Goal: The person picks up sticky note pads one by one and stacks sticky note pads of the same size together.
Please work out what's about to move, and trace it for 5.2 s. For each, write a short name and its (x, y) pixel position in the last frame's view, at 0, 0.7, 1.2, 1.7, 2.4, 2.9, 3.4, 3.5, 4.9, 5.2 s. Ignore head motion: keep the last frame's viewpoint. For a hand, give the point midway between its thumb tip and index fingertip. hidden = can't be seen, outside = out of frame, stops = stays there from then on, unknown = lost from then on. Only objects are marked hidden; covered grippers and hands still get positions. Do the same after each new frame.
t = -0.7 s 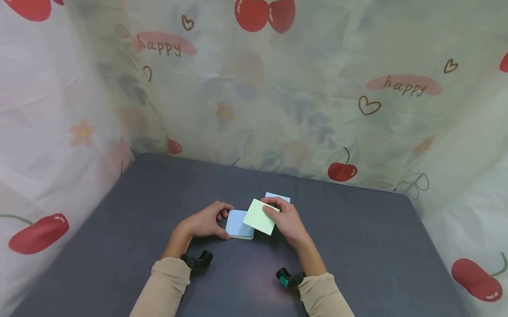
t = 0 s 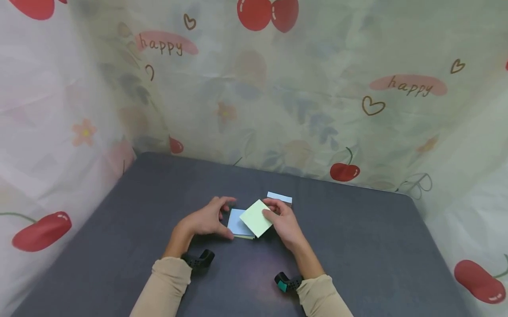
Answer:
light green square sticky note pad: (258, 218) (254, 215) (251, 215) (250, 215) (250, 215) (250, 216) (248, 215) (247, 214) (242, 222) (242, 222)
left hand: (236, 215) (247, 214) (245, 211) (243, 210) (244, 210) (244, 212) (244, 208) (243, 208) (238, 220) (237, 220)
right hand: (262, 204) (263, 203) (259, 205) (255, 214) (256, 213) (257, 209) (257, 209) (256, 210) (252, 219) (251, 219)

